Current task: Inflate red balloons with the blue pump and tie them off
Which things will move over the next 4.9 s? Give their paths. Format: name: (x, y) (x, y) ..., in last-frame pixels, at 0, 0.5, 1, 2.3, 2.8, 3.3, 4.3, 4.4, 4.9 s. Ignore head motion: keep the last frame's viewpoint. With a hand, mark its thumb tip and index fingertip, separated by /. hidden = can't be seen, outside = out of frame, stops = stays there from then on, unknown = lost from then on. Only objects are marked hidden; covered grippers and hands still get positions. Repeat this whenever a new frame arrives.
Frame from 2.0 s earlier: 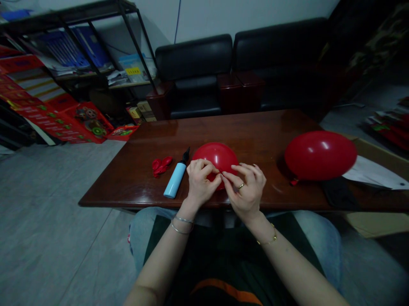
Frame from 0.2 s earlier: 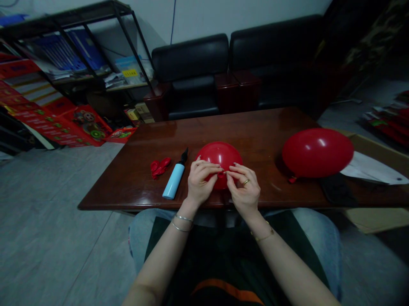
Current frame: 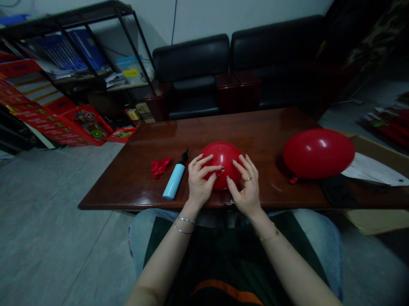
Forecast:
inflated red balloon: (221, 162) (229, 150) (249, 146) (275, 156) (275, 155) (292, 155) (314, 156) (318, 156) (315, 154)
inflated red balloon: (318, 153) (318, 153) (318, 153) (348, 150) (338, 138) (329, 127) (365, 118) (344, 119) (344, 119)
left hand: (217, 170)/(220, 167) (228, 173)/(236, 172) (249, 171)/(258, 170) (290, 184)/(296, 183) (293, 184)/(297, 182) (310, 188)/(309, 187) (307, 183)/(316, 164) (307, 185)/(315, 165) (298, 185)/(308, 165)
right hand: (229, 178)/(232, 161) (235, 170)/(246, 145) (257, 167)/(268, 142) (320, 152)/(345, 133) (309, 145)/(340, 125) (321, 134)/(326, 122) (330, 140)/(326, 128) (325, 147)/(324, 132) (313, 155)/(322, 134)

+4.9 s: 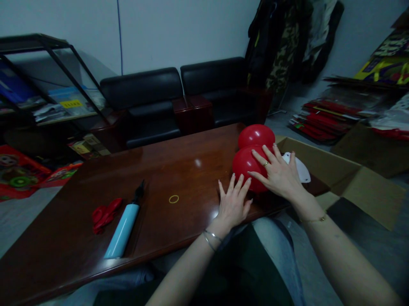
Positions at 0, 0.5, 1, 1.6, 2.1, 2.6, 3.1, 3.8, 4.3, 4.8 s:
inflated red balloon: (253, 168) (250, 170) (246, 172) (241, 174) (235, 177) (224, 182) (213, 189) (225, 178) (235, 180) (227, 199)
left hand: (249, 200)/(251, 179) (247, 200)/(249, 180) (245, 201)/(246, 180) (242, 203)/(243, 181) (237, 202)/(237, 180) (226, 202)/(225, 180) unknown
right hand: (252, 170)/(253, 151) (250, 172)/(252, 150) (248, 173)/(250, 151) (246, 174)/(248, 152) (243, 176)/(244, 155) (235, 179)/(235, 157) (227, 188)/(225, 163) (239, 190)/(233, 161) (247, 183)/(244, 158) (240, 183)/(240, 159)

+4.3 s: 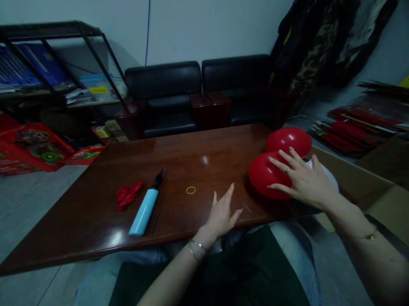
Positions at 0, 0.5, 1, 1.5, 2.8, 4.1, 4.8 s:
inflated red balloon: (273, 176) (279, 189) (256, 183) stops
blue hand pump: (145, 208) (145, 208) (145, 208) (145, 208) (156, 199) (155, 195) (165, 197)
small red balloon: (135, 189) (135, 189) (135, 189) (135, 189) (134, 193) (144, 196) (143, 195)
left hand: (239, 210)/(234, 184) (147, 202)/(128, 189) (129, 208)/(106, 199) (123, 207)/(108, 193) (124, 209)/(128, 206) (137, 204)/(139, 206) (138, 203)/(140, 203)
right hand: (270, 182)/(270, 158) (264, 182)/(265, 158) (267, 183)/(271, 153) (160, 222)/(159, 195) (144, 224)/(150, 205) (143, 205)/(150, 196) (167, 205)/(172, 194)

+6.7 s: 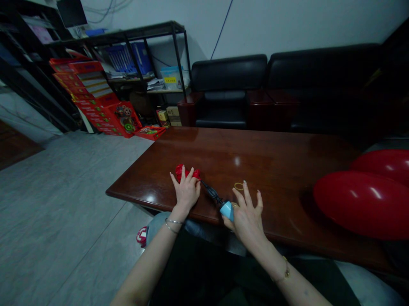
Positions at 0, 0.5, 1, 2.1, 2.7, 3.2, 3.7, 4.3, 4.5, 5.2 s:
blue hand pump: (228, 210) (227, 210) (225, 211) (226, 212) (228, 210) (228, 206) (230, 204) (243, 213) (243, 203) (247, 209)
small red balloon: (196, 174) (197, 175) (197, 176) (199, 181) (204, 178) (210, 173) (209, 168) (198, 162) (211, 160) (207, 159)
left hand: (199, 182)/(200, 183) (200, 184)/(203, 183) (202, 180)/(202, 185) (202, 177)/(195, 180) (208, 177)/(211, 179) (210, 175)/(221, 178) (213, 172)/(220, 173) (206, 165)/(212, 169) (219, 169)/(224, 172) (216, 166)/(219, 171)
right hand: (226, 211)/(229, 209) (226, 213)/(229, 209) (223, 214)/(227, 209) (224, 214)/(229, 208) (225, 212)/(230, 205) (225, 207)/(231, 200) (228, 208)/(235, 201) (240, 217)/(248, 213) (240, 207)/(246, 206) (245, 213)/(251, 210)

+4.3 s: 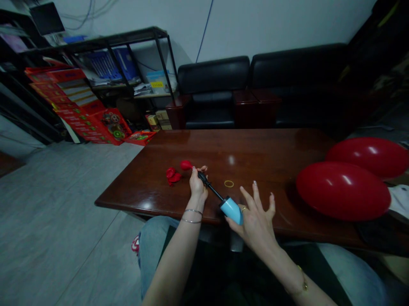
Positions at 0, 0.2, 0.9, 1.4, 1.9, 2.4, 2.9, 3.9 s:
blue hand pump: (231, 210) (230, 200) (235, 206) (230, 194) (239, 207) (226, 195) (240, 207) (238, 201)
small red balloon: (186, 165) (198, 161) (195, 161) (202, 166) (193, 163) (198, 164) (193, 161) (203, 164)
left hand: (194, 166)/(200, 170) (207, 170)/(212, 172) (204, 167)/(207, 172) (211, 170)/(218, 174) (201, 167)/(207, 171) (205, 167)/(210, 172) (201, 167)/(207, 171) (212, 170)/(217, 174)
right hand: (228, 214)/(235, 210) (228, 204)/(234, 202) (233, 210)/(239, 206) (230, 198)/(235, 195) (237, 211)/(244, 208) (223, 202)/(231, 193) (238, 212)/(245, 208) (240, 207)/(245, 204)

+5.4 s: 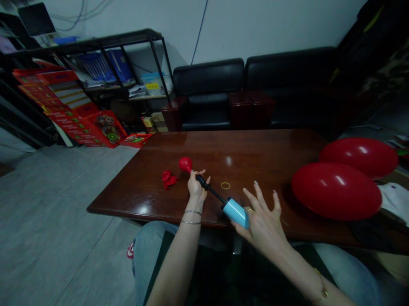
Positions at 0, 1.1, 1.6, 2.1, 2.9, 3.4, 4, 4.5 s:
blue hand pump: (235, 212) (230, 201) (236, 211) (227, 200) (227, 201) (243, 214) (241, 219) (226, 201)
small red balloon: (185, 164) (197, 165) (185, 167) (194, 169) (194, 170) (188, 165) (184, 163) (192, 167)
left hand: (193, 171)/(197, 174) (204, 173)/(210, 177) (194, 171)/(199, 174) (204, 175)/(209, 177) (205, 175)/(210, 179) (197, 171)/(202, 177) (194, 171)/(198, 177) (203, 173)/(208, 179)
right hand: (235, 217)/(242, 212) (232, 207)/(237, 204) (237, 216)/(243, 213) (227, 205)/(233, 203) (228, 204)/(233, 203) (243, 217)/(249, 217) (241, 225)/(249, 219) (227, 205)/(232, 200)

